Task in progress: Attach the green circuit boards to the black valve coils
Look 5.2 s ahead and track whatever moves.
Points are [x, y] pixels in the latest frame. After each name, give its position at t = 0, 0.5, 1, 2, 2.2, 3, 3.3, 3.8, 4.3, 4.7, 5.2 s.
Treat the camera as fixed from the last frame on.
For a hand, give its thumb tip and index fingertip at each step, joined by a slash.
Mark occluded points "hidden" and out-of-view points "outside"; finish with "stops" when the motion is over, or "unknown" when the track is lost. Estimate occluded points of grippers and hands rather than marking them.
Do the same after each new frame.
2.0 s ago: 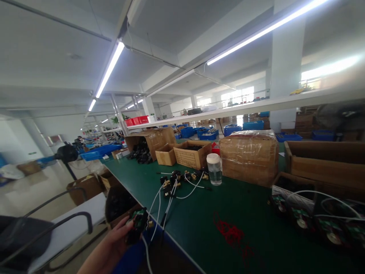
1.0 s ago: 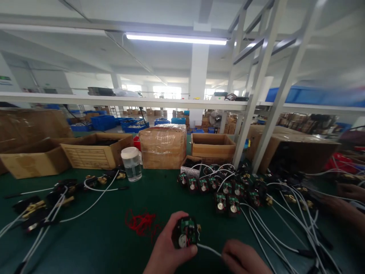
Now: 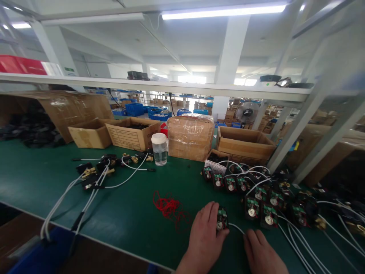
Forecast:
short red wire: hidden hidden hidden [210, 226] [210, 229] [224, 220] [227, 219] [226, 221] [224, 216] [224, 213] hidden
left hand: [225, 234]/[220, 204] [167, 215]/[171, 217] [173, 213]/[176, 217] [209, 223]/[205, 227] [211, 220]/[207, 223] [224, 224]/[220, 224] [218, 221]/[222, 225] [219, 225]/[220, 229] [216, 215]/[217, 221] [213, 209]/[215, 214] [214, 208]/[216, 212]
right hand: [249, 243]/[242, 242] [247, 239]/[244, 234] [248, 240]/[244, 235] [219, 232]/[210, 225] [219, 232]/[209, 228] [229, 223]/[226, 220] [234, 222]/[231, 219] [232, 221]/[230, 218] [231, 217]/[229, 214] [229, 214]/[226, 212] [229, 211]/[225, 210]

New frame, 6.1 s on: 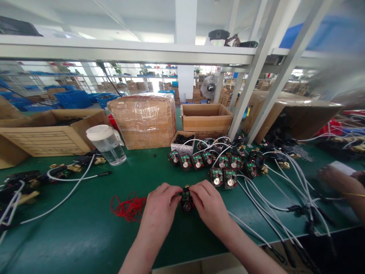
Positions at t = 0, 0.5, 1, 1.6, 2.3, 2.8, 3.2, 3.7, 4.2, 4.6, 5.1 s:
left hand: [177, 196]/[183, 194] [182, 191]/[185, 193] [181, 191]/[186, 191] [182, 191]/[186, 192] [182, 192]/[186, 192] stops

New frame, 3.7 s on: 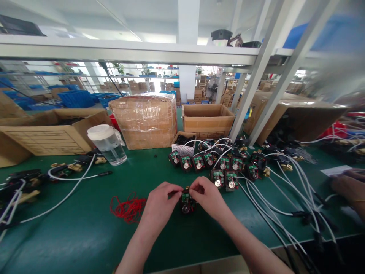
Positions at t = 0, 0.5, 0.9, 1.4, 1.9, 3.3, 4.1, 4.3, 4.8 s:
short red wire: [192, 200] [192, 200] [192, 200] [192, 201] [191, 201] [192, 204] [192, 208] stops
left hand: [178, 192]/[184, 193] [180, 194]/[183, 194] [179, 192]/[183, 193] [181, 194]/[183, 192] [179, 194]/[182, 193] [181, 195]/[183, 196] [178, 203]/[182, 197] [178, 207]/[182, 196] [179, 218]/[182, 196]
right hand: [192, 191]/[192, 192] [192, 191]/[192, 192] [192, 192]/[192, 192] [192, 192]/[192, 193] [191, 192]/[192, 193] [191, 195]/[192, 195] [193, 200]/[191, 196] [194, 202]/[191, 195] [199, 216]/[192, 195]

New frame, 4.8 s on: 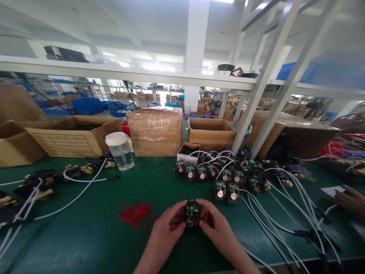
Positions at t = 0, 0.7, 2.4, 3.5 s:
small black plastic piece: [160, 164] [160, 164] [156, 166] [211, 208]
left hand: [183, 225]/[186, 204] [187, 227]/[187, 204] [184, 238]/[186, 203] [187, 229]/[186, 202]
right hand: [202, 225]/[196, 203] [198, 228]/[196, 203] [155, 167]/[157, 168] [215, 203]/[211, 206]

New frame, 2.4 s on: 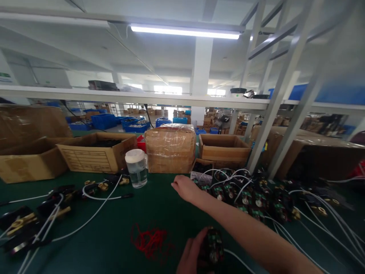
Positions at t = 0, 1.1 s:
small black plastic piece: [172, 184] [247, 240]
left hand: outside/[206, 230] [211, 266]/[207, 230]
right hand: [172, 185]/[174, 186] [245, 235]/[240, 238]

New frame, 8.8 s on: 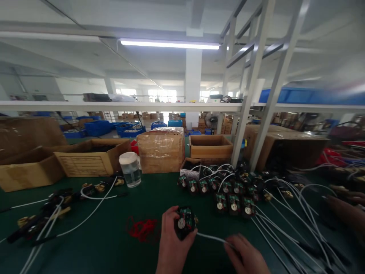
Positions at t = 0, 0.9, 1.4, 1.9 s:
black valve coil with green circuit board and white cable: [185, 221] [195, 230] [199, 230] [200, 230]
left hand: [190, 228]/[180, 218] [194, 240]/[194, 216] [208, 242]/[195, 218] [206, 240]/[196, 218]

